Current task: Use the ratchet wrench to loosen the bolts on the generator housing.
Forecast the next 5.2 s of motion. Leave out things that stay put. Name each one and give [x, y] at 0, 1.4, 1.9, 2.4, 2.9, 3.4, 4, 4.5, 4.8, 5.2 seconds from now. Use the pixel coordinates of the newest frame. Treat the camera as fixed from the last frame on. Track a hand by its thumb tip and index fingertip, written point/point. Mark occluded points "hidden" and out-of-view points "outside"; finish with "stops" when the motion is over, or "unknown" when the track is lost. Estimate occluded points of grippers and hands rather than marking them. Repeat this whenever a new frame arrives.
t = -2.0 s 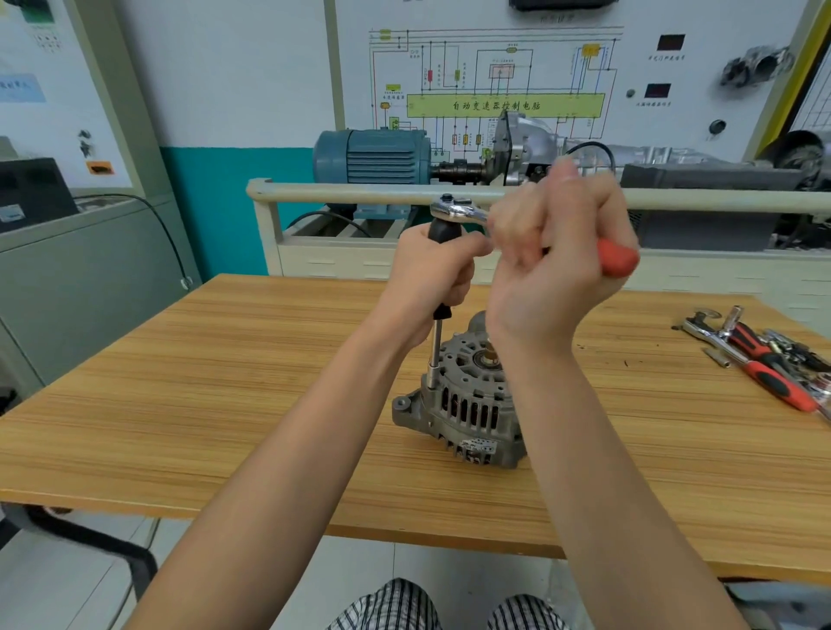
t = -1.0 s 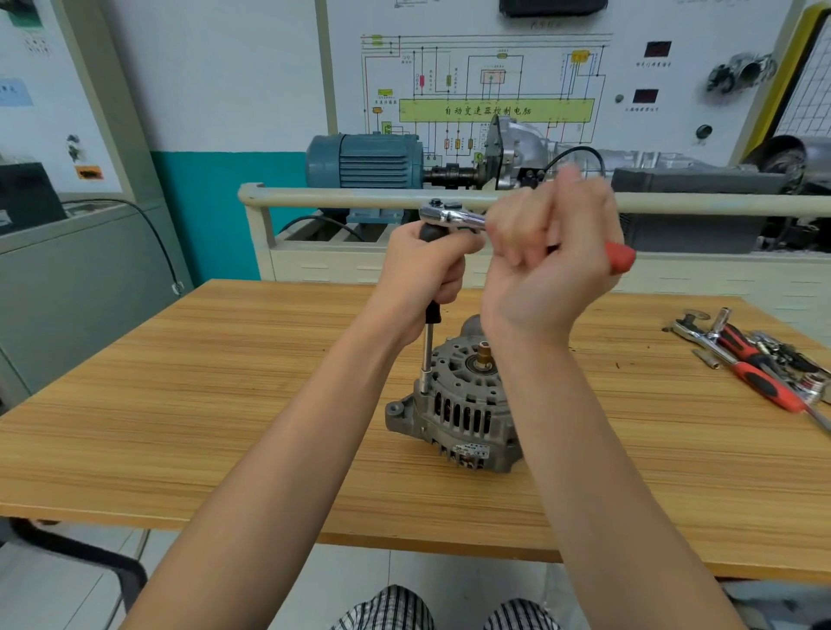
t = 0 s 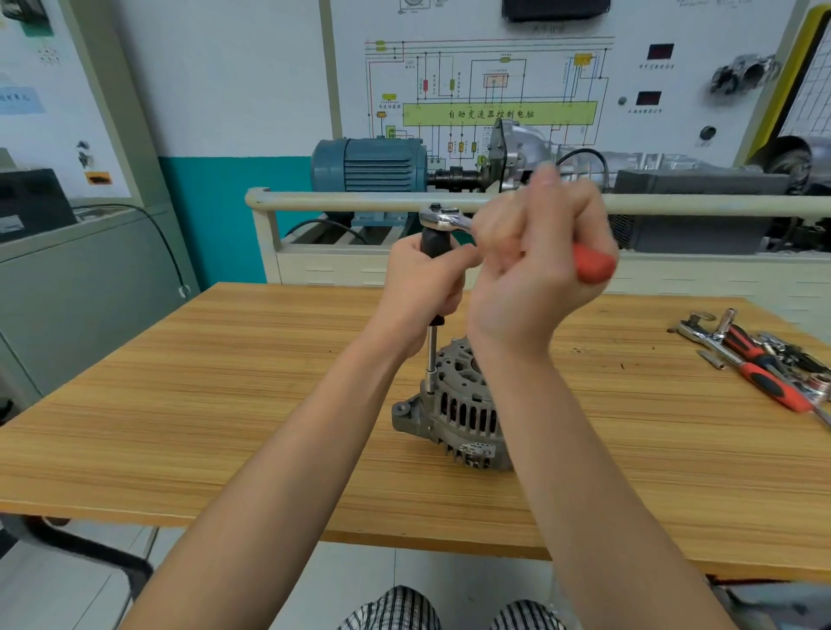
red-handled ratchet wrench with black socket extension: [449, 221] [444, 213] [455, 218] [449, 211] [462, 224] [453, 215] [448, 215] [453, 216] [427, 215] [434, 216]
left hand: [477, 256]/[465, 261] [465, 251]/[437, 261] [461, 250]/[440, 259] [469, 260]/[440, 259] [478, 246]/[459, 265] [481, 257]/[450, 266] [477, 260]/[451, 277] [466, 254]/[441, 262] [458, 264]/[431, 270] [456, 254]/[432, 257]
right hand: [521, 171]/[534, 224] [537, 155]/[528, 182] [584, 192]/[604, 182] [470, 165]/[491, 232] [519, 201]/[537, 268] [486, 174]/[491, 235] [443, 195]/[455, 208] [584, 173]/[565, 199] [482, 156]/[491, 177] [504, 158]/[520, 184]

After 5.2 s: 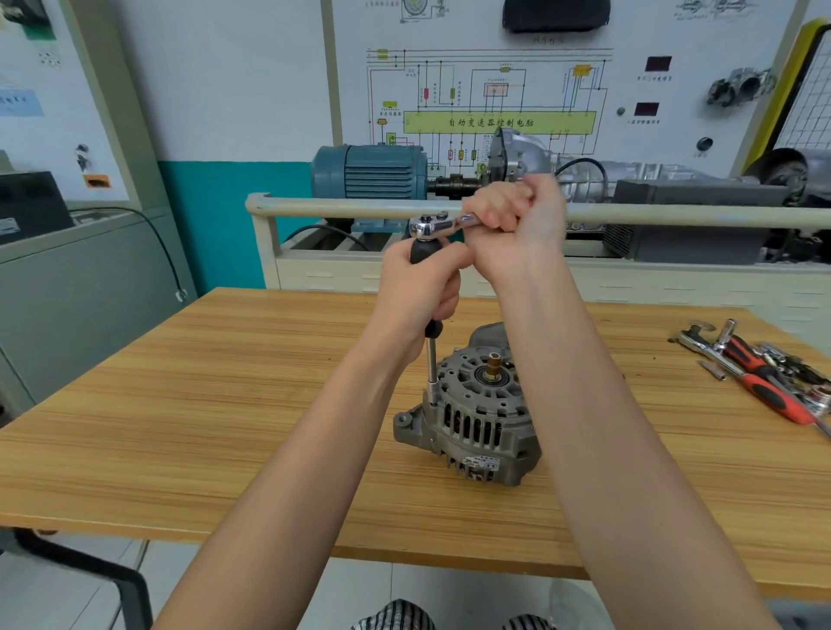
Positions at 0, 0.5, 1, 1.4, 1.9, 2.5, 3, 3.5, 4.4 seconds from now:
red-handled ratchet wrench with black socket extension: [440, 226] [451, 230] [450, 224] [448, 234] [448, 222] [458, 231] [454, 226] [458, 229] [462, 228]
left hand: [462, 265]/[438, 268] [471, 268]/[451, 268] [483, 266]/[454, 283] [473, 256]/[456, 270] [486, 261]/[450, 277] [481, 253]/[475, 264] [488, 266]/[454, 283] [477, 249]/[461, 263] [480, 257]/[457, 265]
right hand: [510, 169]/[528, 195] [560, 179]/[559, 234] [492, 176]/[525, 205] [541, 207]/[535, 265] [517, 177]/[544, 201] [523, 209]/[506, 253] [518, 179]/[548, 210] [520, 206]/[499, 256] [564, 186]/[580, 229]

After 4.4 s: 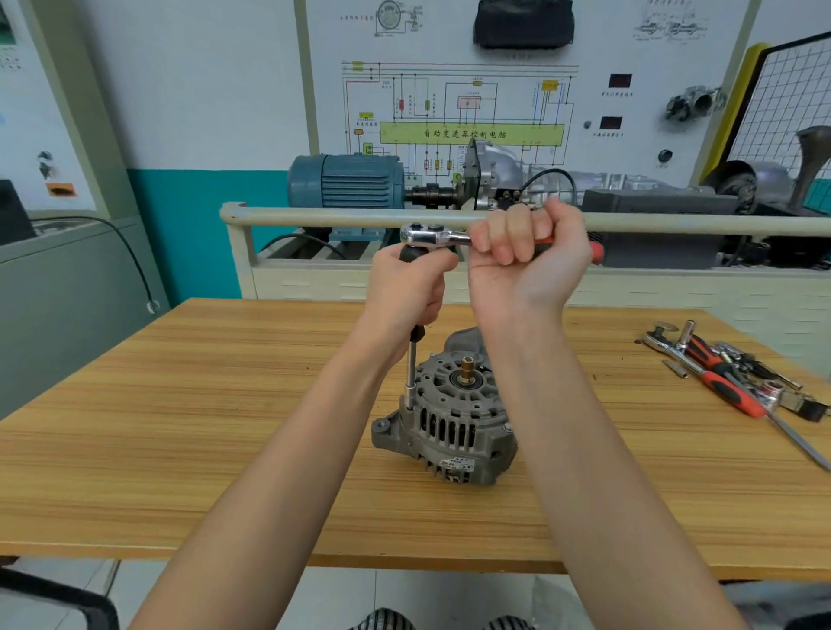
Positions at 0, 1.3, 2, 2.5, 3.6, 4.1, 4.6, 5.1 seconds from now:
left hand: [451, 265]/[428, 273] [450, 265]/[435, 270] [455, 271]/[422, 283] [446, 271]/[428, 271] [450, 273]/[422, 275] [453, 263]/[423, 267] [445, 264]/[430, 270] [473, 268]/[443, 280]
right hand: [526, 198]/[540, 239] [499, 215]/[491, 263] [500, 189]/[522, 222] [497, 197]/[501, 247] [519, 188]/[527, 245] [512, 193]/[530, 227] [482, 222]/[483, 269] [496, 195]/[522, 233]

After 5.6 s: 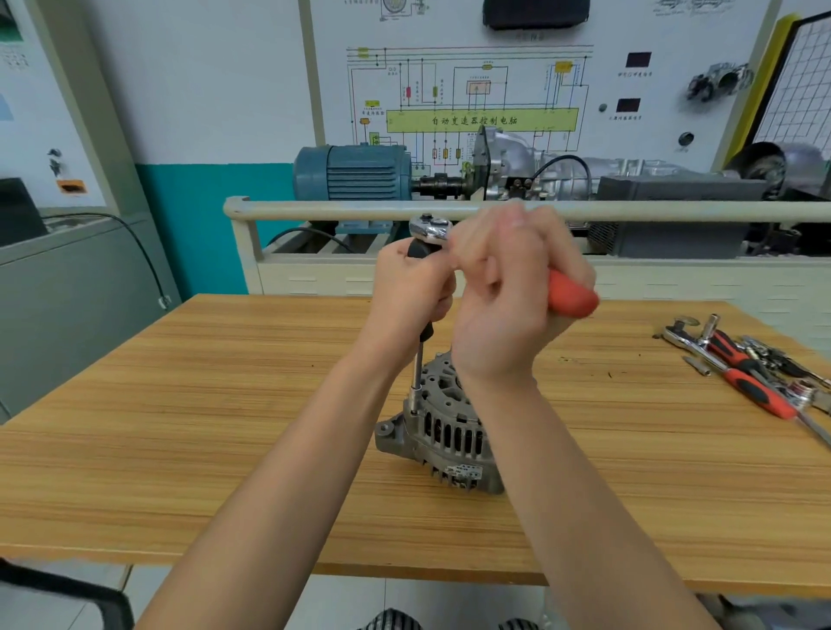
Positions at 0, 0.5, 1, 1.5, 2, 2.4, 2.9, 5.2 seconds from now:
left hand: [462, 259]/[434, 267] [465, 259]/[425, 278] [450, 248]/[437, 266] [461, 255]/[421, 270] [440, 255]/[420, 265] [475, 263]/[440, 279] [455, 252]/[440, 268] unknown
right hand: [492, 210]/[493, 276] [475, 176]/[505, 210] [461, 218]/[461, 268] [500, 175]/[525, 211] [479, 209]/[481, 264] [508, 185]/[529, 225] [500, 222]/[506, 276] unknown

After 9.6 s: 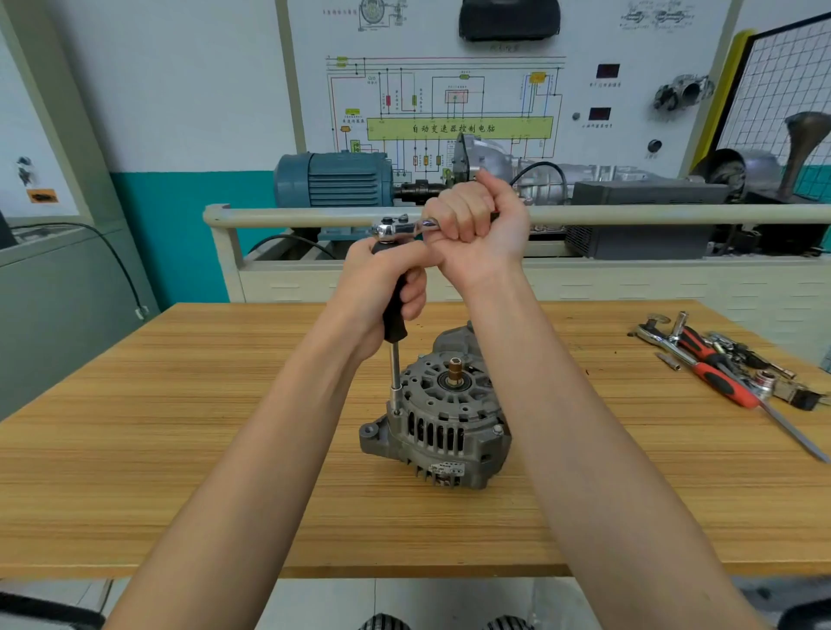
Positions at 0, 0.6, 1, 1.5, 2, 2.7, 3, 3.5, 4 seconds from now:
red-handled ratchet wrench with black socket extension: [404, 227] [404, 234] [421, 231] [403, 236] [412, 230] [395, 229] [394, 229] [403, 235] [407, 230]
left hand: [442, 260]/[413, 274] [430, 268]/[405, 273] [447, 273]/[413, 282] [430, 271]/[420, 272] [438, 277]/[409, 282] [430, 276]/[404, 285] [422, 274]/[394, 278] [428, 278]/[414, 278] [432, 277]/[401, 279]
right hand: [473, 181]/[493, 217] [490, 183]/[497, 253] [500, 188]/[519, 227] [483, 199]/[484, 263] [493, 188]/[514, 223] [486, 175]/[504, 214] [486, 176]/[505, 218] [492, 182]/[492, 250] [502, 183]/[521, 227]

